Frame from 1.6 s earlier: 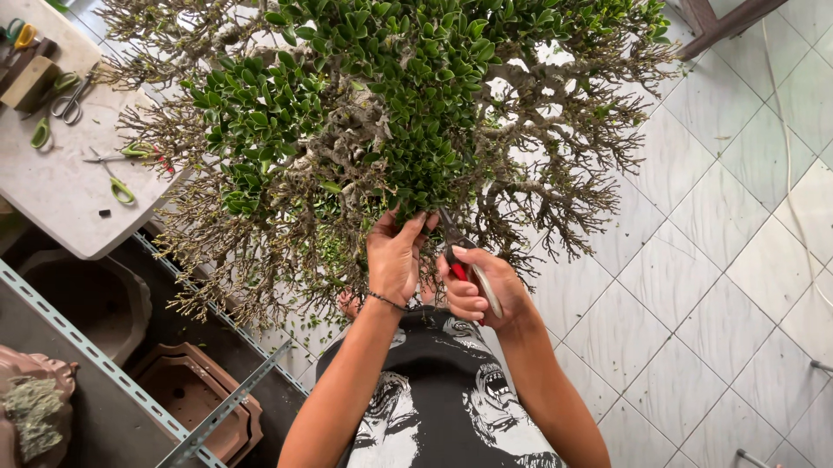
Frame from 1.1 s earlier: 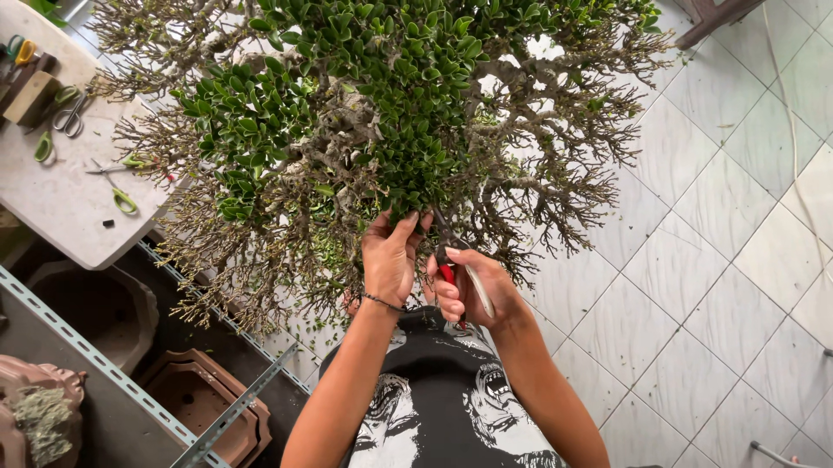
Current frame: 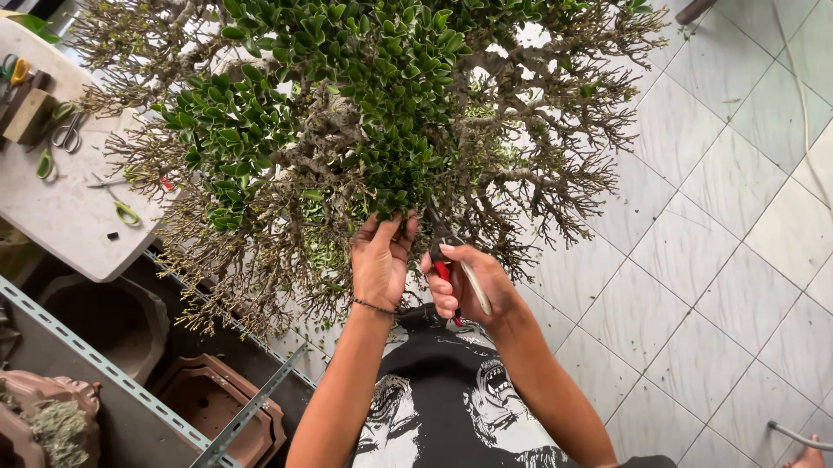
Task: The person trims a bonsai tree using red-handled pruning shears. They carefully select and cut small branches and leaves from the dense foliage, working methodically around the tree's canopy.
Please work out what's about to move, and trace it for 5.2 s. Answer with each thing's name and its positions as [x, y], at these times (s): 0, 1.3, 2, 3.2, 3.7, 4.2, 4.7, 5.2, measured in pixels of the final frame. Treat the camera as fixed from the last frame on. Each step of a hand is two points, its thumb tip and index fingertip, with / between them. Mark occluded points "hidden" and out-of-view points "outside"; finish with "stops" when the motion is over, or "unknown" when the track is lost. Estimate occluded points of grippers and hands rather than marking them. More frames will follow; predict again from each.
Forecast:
right hand: [446, 247]/[423, 264] [422, 240]/[419, 265] [433, 253]/[426, 275] [430, 261]/[419, 289] [437, 259]/[420, 286] [434, 249]/[427, 280] [429, 256]/[433, 284] [431, 265]/[437, 292]

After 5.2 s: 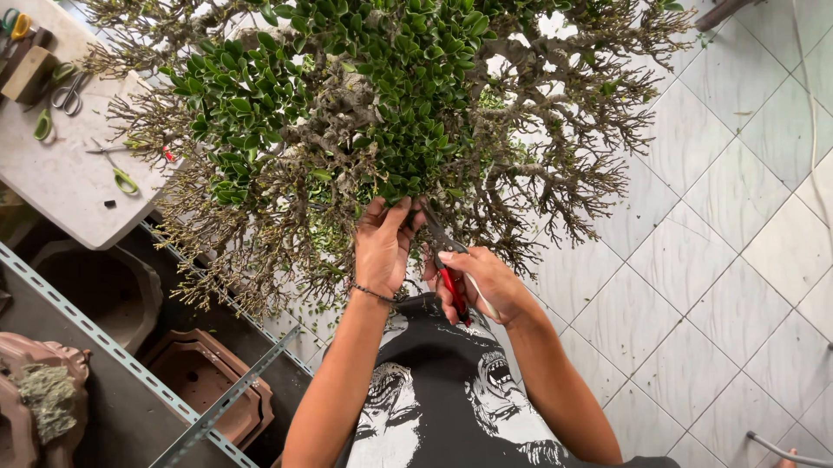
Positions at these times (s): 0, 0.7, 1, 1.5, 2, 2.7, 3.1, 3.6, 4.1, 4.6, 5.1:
red-handled pruning shears: [448, 257] [439, 258] [437, 257] [442, 257] [437, 262] [441, 259] [442, 258] [445, 257] [444, 259] [436, 272] [434, 268]
right hand: [439, 254]/[443, 282] [427, 257]/[429, 287] [424, 248]/[413, 268] [431, 253]/[427, 279] [426, 261]/[430, 286] [427, 262]/[433, 289] [434, 269]/[435, 277] [435, 261]/[436, 261] [432, 270]/[434, 279] [429, 266]/[429, 299] [431, 263]/[424, 293]

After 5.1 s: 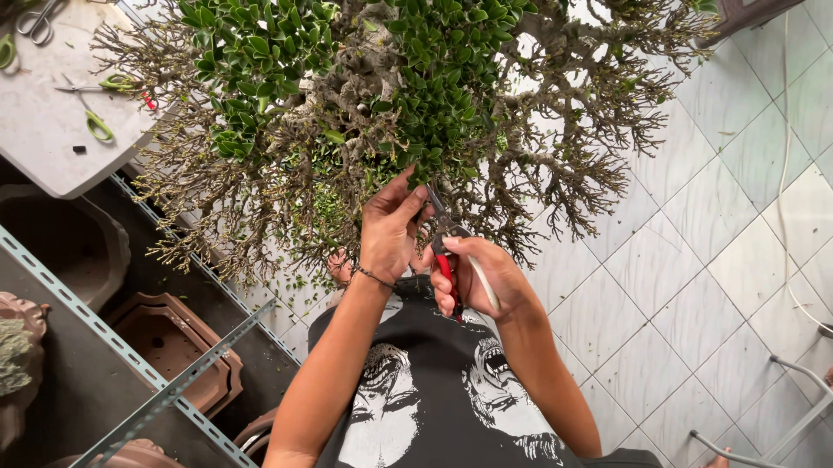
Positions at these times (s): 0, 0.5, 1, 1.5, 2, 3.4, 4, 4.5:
red-handled pruning shears: [450, 246] [450, 246] [460, 243] [465, 233] [465, 231] [453, 226] [465, 226] [467, 222]
right hand: [448, 240]/[437, 270] [447, 240]/[430, 269] [455, 237]/[436, 257] [462, 243]/[473, 235] [457, 232]/[463, 235] [453, 247]/[469, 220] [466, 246]/[478, 220] [476, 243]/[480, 214]

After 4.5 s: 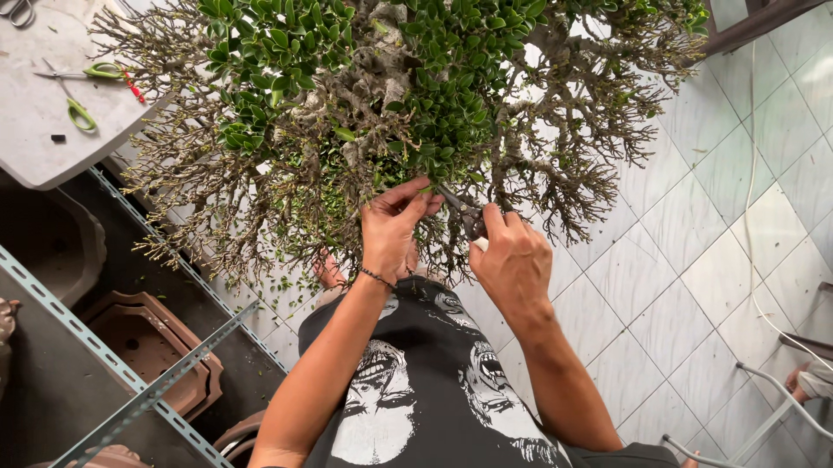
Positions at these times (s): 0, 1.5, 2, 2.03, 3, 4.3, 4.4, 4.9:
red-handled pruning shears: [474, 222] [479, 234] [471, 232] [471, 232] [481, 226] [460, 241] [462, 238] [460, 222]
left hand: [429, 195]/[427, 180] [406, 197]/[417, 180] [420, 193]/[417, 183] [420, 193]/[417, 182] [424, 193]/[421, 182] [426, 178]/[418, 177] stops
right hand: [481, 243]/[487, 214] [475, 252]/[483, 236] [464, 244]/[477, 228] [464, 243]/[477, 228] [476, 242]/[488, 229] [452, 260]/[467, 250] [456, 259]/[474, 247] [457, 241]/[472, 228]

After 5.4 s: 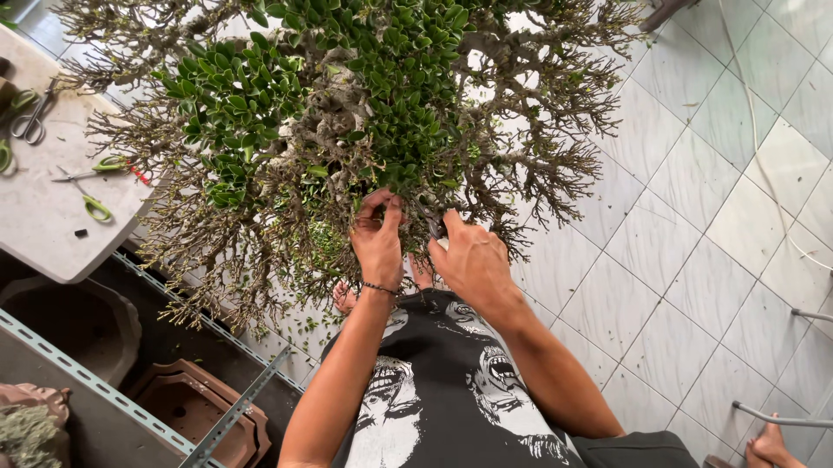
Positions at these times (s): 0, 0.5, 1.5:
right hand: [435, 238]/[445, 236] [436, 242]/[446, 250] [424, 246]/[453, 258]

